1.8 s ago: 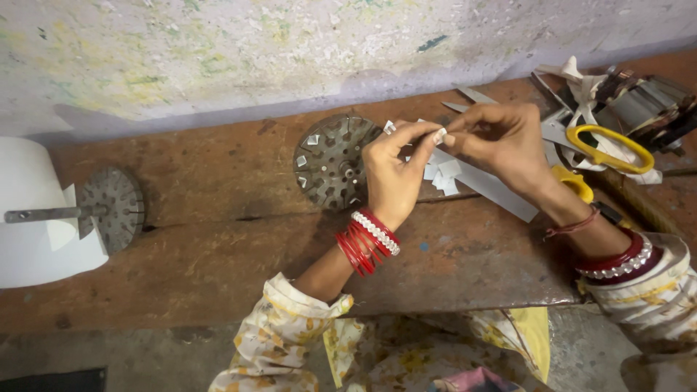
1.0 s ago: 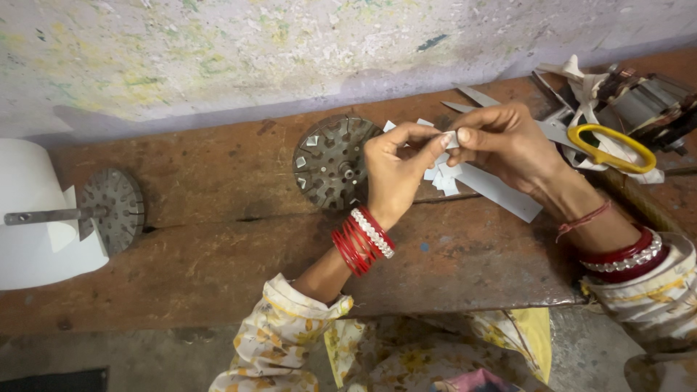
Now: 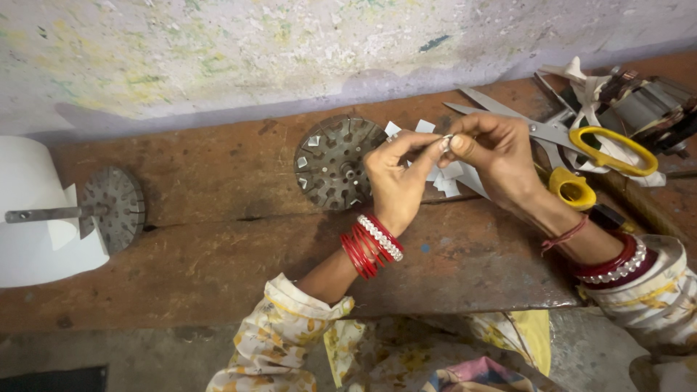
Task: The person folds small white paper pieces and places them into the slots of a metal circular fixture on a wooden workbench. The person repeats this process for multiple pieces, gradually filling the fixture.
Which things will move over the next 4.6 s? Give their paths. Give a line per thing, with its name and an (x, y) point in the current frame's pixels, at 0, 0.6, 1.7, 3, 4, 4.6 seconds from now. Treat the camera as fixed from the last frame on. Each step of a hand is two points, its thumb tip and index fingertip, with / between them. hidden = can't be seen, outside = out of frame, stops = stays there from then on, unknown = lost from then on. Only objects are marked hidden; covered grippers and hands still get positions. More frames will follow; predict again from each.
right hand: (450, 142)/(445, 136) (453, 142)/(451, 143) (459, 129)/(452, 124) (451, 142)/(447, 134) (445, 142)/(443, 138) (450, 141)/(452, 117)

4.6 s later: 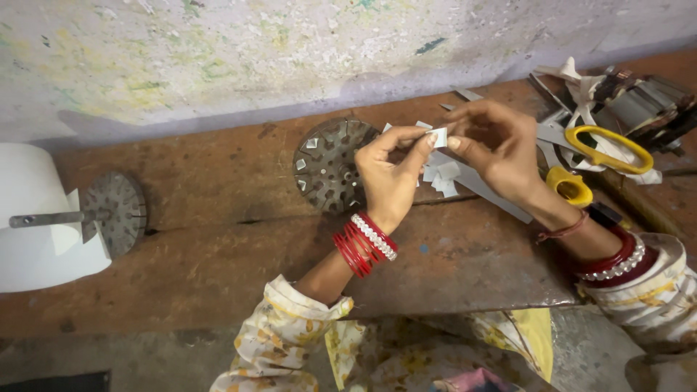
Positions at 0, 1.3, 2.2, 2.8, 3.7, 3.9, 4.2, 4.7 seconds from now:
right hand: (448, 142)/(449, 118) (451, 134)/(455, 121) (449, 143)/(454, 136) (449, 135)/(452, 126) (446, 146)/(443, 132) (445, 146)/(444, 131) (445, 152)/(446, 136) (439, 157)/(443, 135)

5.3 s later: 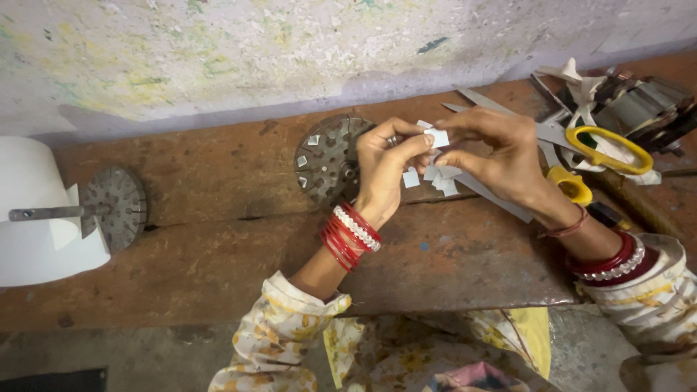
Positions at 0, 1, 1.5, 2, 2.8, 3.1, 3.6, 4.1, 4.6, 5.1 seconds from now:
small folded white paper piece: (438, 137) (451, 137) (454, 133) (452, 139) (456, 138) (457, 139) (457, 139) (457, 140) (461, 129) (463, 124)
left hand: (426, 138)/(425, 136) (448, 135)/(445, 131) (450, 131)/(445, 124) (448, 133)/(448, 128) (444, 128)/(450, 129) (444, 136)/(449, 135) (448, 148)/(452, 142) (449, 139)/(449, 136) (453, 132)/(451, 124) (456, 124)/(456, 119)
right hand: (440, 156)/(440, 124) (461, 135)/(460, 120) (469, 131)/(465, 124) (463, 138)/(467, 127) (472, 133)/(465, 126) (472, 144)/(466, 131) (473, 149)/(464, 131) (469, 145)/(469, 133) (471, 131)/(476, 121) (478, 127)/(473, 106)

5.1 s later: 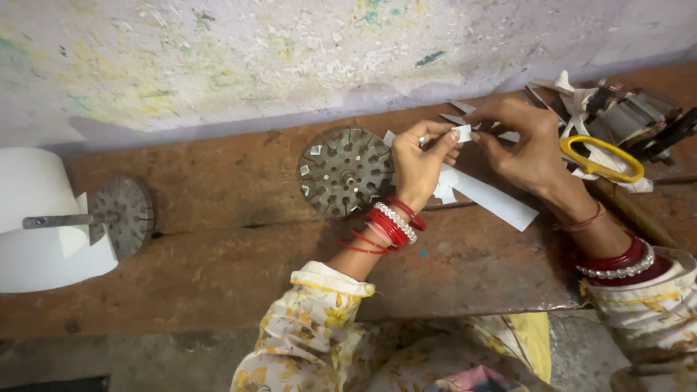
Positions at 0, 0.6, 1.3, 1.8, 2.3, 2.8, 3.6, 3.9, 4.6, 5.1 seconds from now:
left hand: (455, 133)/(455, 129) (451, 128)/(453, 127) (453, 131)/(454, 130) (454, 130)/(455, 131) (452, 131)/(459, 115) (465, 134)/(466, 122) (460, 133)/(460, 123) (464, 133)/(463, 119) (460, 133)/(458, 120) (457, 129)/(440, 124)

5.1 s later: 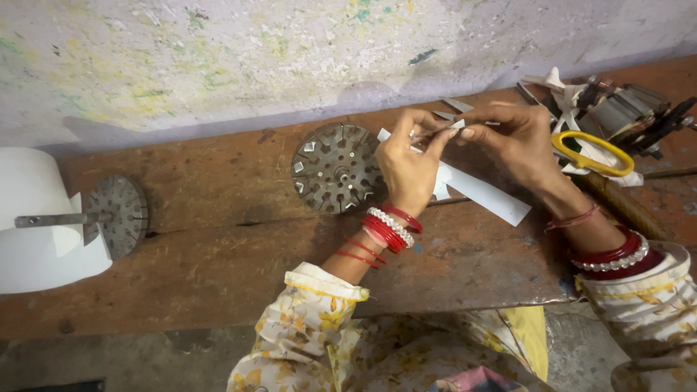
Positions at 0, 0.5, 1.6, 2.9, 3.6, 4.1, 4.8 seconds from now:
small folded white paper piece: (457, 125) (459, 126) (466, 119) (464, 117) (388, 145) (337, 136) (324, 139)
slotted metal disc with paper inserts: (339, 169) (339, 169) (339, 169) (339, 169) (348, 157) (354, 160) (356, 161)
left hand: (451, 128)/(435, 122) (456, 129)/(440, 123) (453, 129)/(445, 104) (453, 127)/(445, 93) (339, 111)/(351, 109) (333, 108)/(358, 109) (336, 112)/(354, 128)
right hand: (466, 131)/(462, 118) (465, 135)/(463, 120) (471, 125)/(475, 111) (473, 116)/(472, 102) (404, 140)/(406, 135) (358, 127)/(363, 123) (351, 125)/(359, 121)

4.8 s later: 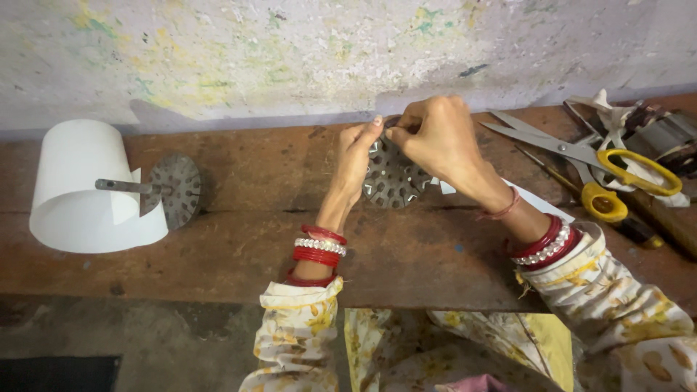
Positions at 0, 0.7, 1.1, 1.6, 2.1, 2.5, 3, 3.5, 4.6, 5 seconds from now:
left hand: (377, 118)/(390, 136) (377, 123)/(384, 129) (376, 126)/(384, 129) (378, 126)/(379, 125) (382, 137)/(377, 132) (372, 126)/(370, 123) (362, 112)/(356, 102) (479, 133)/(485, 103) (441, 132)/(454, 116) (452, 146)/(468, 131)
right hand: (393, 131)/(400, 128) (395, 142)/(396, 135) (392, 133)/(391, 125) (418, 121)/(415, 120) (485, 127)/(482, 120) (448, 184)/(444, 163) (449, 180)/(440, 168) (466, 138)/(449, 129) (452, 158)/(448, 143) (479, 188)/(469, 171)

